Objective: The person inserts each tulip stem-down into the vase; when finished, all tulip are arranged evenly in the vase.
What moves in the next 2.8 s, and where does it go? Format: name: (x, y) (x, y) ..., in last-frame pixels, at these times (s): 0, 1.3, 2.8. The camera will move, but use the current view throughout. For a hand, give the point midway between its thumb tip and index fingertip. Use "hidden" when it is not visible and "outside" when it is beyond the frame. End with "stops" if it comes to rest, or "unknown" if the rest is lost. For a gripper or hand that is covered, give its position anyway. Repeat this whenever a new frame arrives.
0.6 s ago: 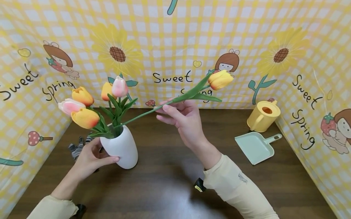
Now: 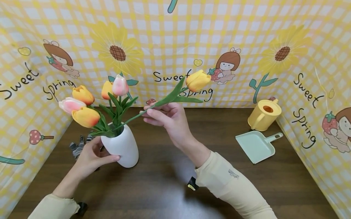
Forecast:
yellow tulip with green stem and leaves: (169, 99) (140, 98) (121, 111)
right hand: (143, 109) (126, 115) (119, 128)

